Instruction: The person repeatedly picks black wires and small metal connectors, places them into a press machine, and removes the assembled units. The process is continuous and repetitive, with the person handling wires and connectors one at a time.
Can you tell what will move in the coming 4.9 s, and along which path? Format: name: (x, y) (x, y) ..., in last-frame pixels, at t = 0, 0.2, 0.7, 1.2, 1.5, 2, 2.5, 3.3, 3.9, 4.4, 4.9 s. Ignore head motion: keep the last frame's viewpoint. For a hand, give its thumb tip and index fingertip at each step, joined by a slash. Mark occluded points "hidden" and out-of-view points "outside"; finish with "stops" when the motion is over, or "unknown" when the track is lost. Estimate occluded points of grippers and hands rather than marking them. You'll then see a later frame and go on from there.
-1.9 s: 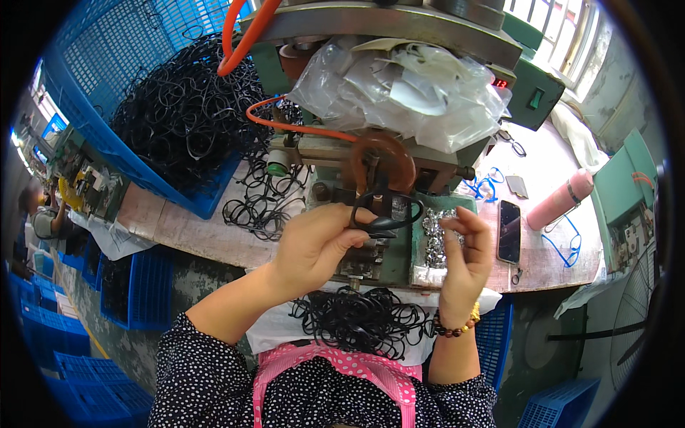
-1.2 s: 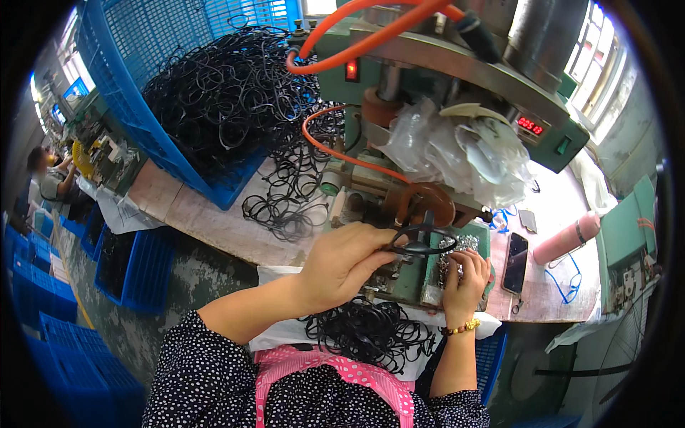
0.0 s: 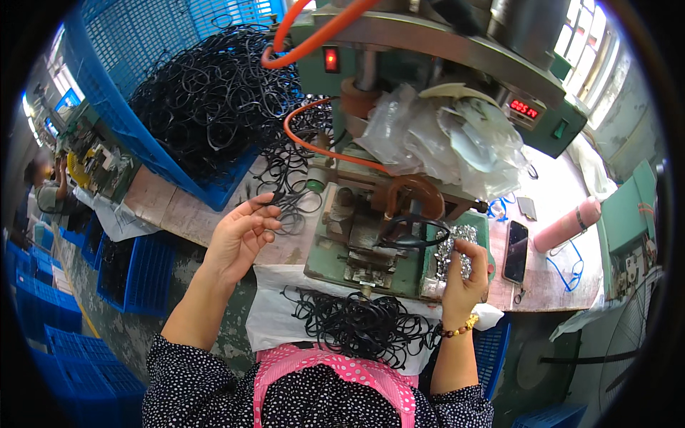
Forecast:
black eyeglass frame: (413, 232) (413, 232) (392, 246) hidden hidden hidden hidden hidden hidden hidden hidden
black eyeglass frame: (283, 203) (274, 200) (272, 186) (316, 177) (325, 182) (319, 201) (401, 238) (417, 235) (417, 235) (417, 235) hidden
black eyeglass frame: hidden hidden hidden hidden hidden hidden hidden hidden (257, 209) (265, 204) (296, 171)
left hand: (261, 212)/(269, 196) (262, 211)/(271, 208) (265, 198)/(282, 188) (299, 182)/(313, 168) (310, 192)/(320, 178) (314, 213)/(327, 198) (390, 251)/(385, 237) (278, 203)/(274, 190) (236, 204)/(243, 183) (260, 217)/(276, 199) (281, 183)/(297, 169)
right hand: (456, 254)/(458, 244) (427, 247)/(433, 236) (415, 257)/(423, 242) (386, 237)/(411, 207) (382, 241)/(406, 211) (394, 242)/(412, 201) (480, 253)/(489, 236) (455, 256)/(458, 253) (457, 259)/(457, 253) (455, 255)/(456, 251) (390, 242)/(405, 219)

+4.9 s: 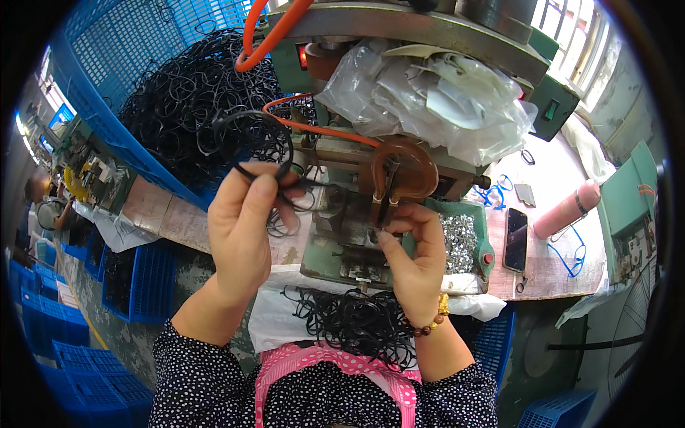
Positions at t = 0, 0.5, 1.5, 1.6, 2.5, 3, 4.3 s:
black eyeglass frame: (280, 171) (295, 165) (305, 170) (305, 170) (308, 168) (309, 174) (425, 234)
left hand: (264, 184)/(281, 169) (274, 175)/(290, 162) (280, 175)/(300, 165) unknown
right hand: (382, 237)/(396, 212) (375, 237)/(397, 204) (376, 233)/(397, 204) (375, 230)/(397, 202) (375, 232)/(395, 203) (374, 233)/(395, 205) (443, 261)/(447, 254)

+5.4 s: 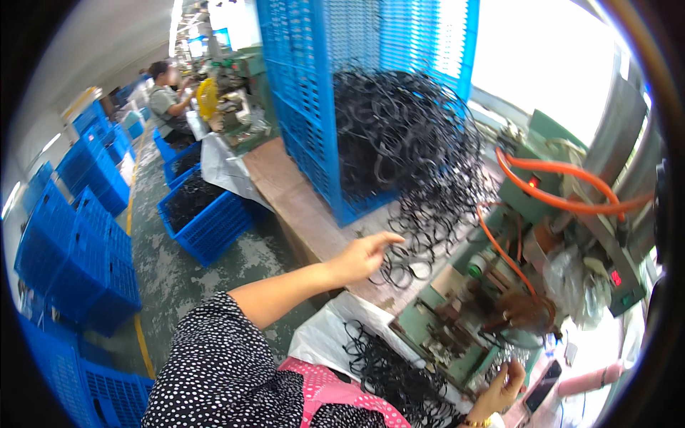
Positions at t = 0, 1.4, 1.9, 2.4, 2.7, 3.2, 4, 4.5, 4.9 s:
black eyeglass frame: (398, 267) (448, 272) (472, 250) (467, 292) (496, 323) (488, 337) (501, 335) stops
black eyeglass frame: hidden hidden hidden hidden hidden hidden hidden (400, 269) (409, 254)
left hand: (380, 258)/(400, 242) (437, 272)/(449, 265) (461, 251)/(472, 244) (466, 297)/(477, 289) (480, 329)/(486, 324) (478, 341)/(486, 328) (404, 258)/(402, 248) (395, 243)/(410, 227) (400, 245)/(408, 245)
right hand: (506, 367)/(513, 361) (489, 346)/(498, 340) (478, 329)/(497, 322) (476, 329)/(506, 311) (501, 349)/(518, 337) (493, 374)/(504, 366) (503, 367)/(507, 369) stops

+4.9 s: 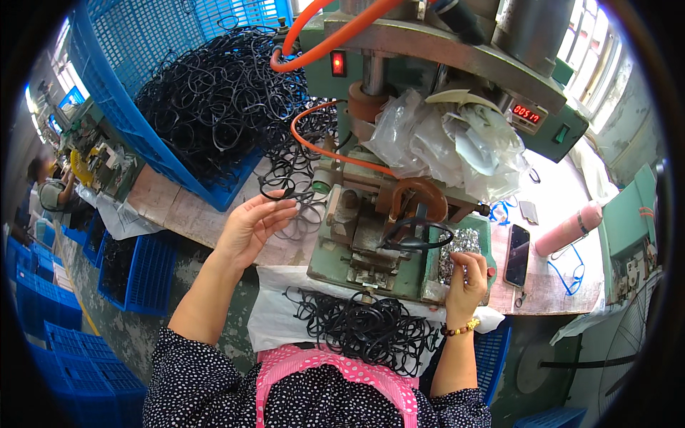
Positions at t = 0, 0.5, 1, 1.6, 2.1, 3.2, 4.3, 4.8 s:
black eyeglass frame: (291, 201) (284, 202) (316, 177) (375, 236) (398, 249) (428, 238) hidden hidden
black eyeglass frame: hidden hidden hidden hidden hidden (294, 212) (355, 240) (310, 171)
left hand: (270, 199)/(280, 193) (270, 203)/(281, 202) (305, 187)/(315, 173) (368, 255)/(368, 247) (391, 261)/(389, 244) (306, 211)/(299, 207) (339, 258)/(353, 244) (297, 183)/(309, 167)
right hand: (458, 265)/(455, 257) (420, 248)/(426, 234) (387, 237)/(411, 207) (403, 242)/(420, 213) (484, 256)/(492, 246) (465, 258)/(465, 251) (448, 251)/(447, 242) (387, 241)/(414, 207)

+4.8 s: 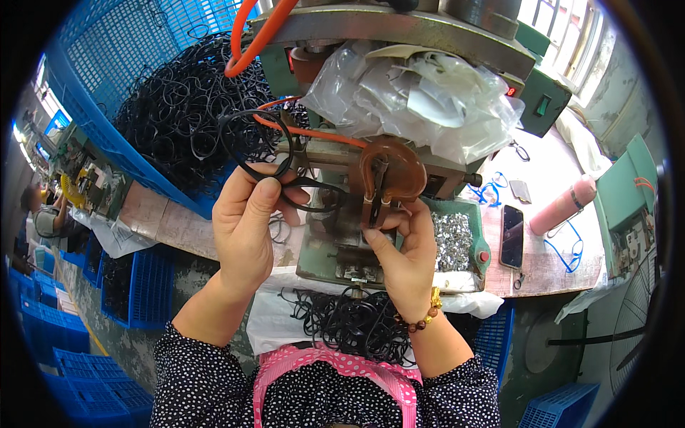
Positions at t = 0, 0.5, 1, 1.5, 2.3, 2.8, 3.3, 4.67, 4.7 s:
black eyeglass frame: (285, 171) (375, 216) (390, 233) (403, 227) (403, 227) (403, 227) hidden hidden hidden
black eyeglass frame: hidden hidden (279, 221) (279, 221) (278, 227) (265, 205) (280, 172) (382, 224) (386, 224)
left hand: (267, 185)/(278, 168) (352, 236)/(361, 226) (367, 250)/(371, 233) (263, 212)/(267, 204) (285, 214)/(281, 215) (267, 205)/(272, 206) (273, 183)/(277, 168) (361, 243)/(367, 231) (364, 244)/(367, 232)
right hand: (370, 234)/(395, 197) (423, 235)/(431, 211) (440, 259)/(444, 251) (450, 246)/(451, 241) (449, 248)/(446, 241) (449, 246)/(448, 238) (370, 235)/(393, 199) (476, 242)/(485, 226) (482, 244)/(491, 229)

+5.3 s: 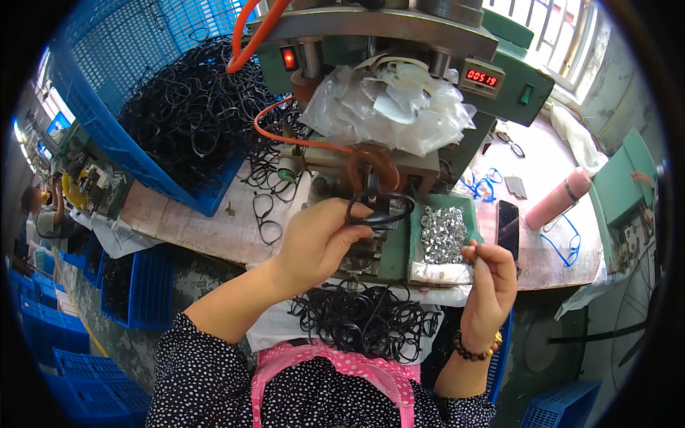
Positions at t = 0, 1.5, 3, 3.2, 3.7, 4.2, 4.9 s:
black eyeglass frame: (381, 210) (346, 390) hidden hidden hidden hidden hidden
black eyeglass frame: (265, 218) (265, 218) (265, 218) (265, 218) (269, 231) (261, 223) (274, 164)
left hand: (362, 233)/(361, 217) (277, 369)/(278, 357) (279, 340)/(283, 326) (270, 246)/(268, 239) (259, 217)/(258, 217) (258, 229)/(260, 227) (257, 171)/(267, 156)
right hand: (477, 262)/(478, 244) outside (438, 231)/(441, 229) (443, 229)/(443, 225) (453, 240)/(455, 233) (425, 244)/(428, 238) (361, 225)/(386, 191)

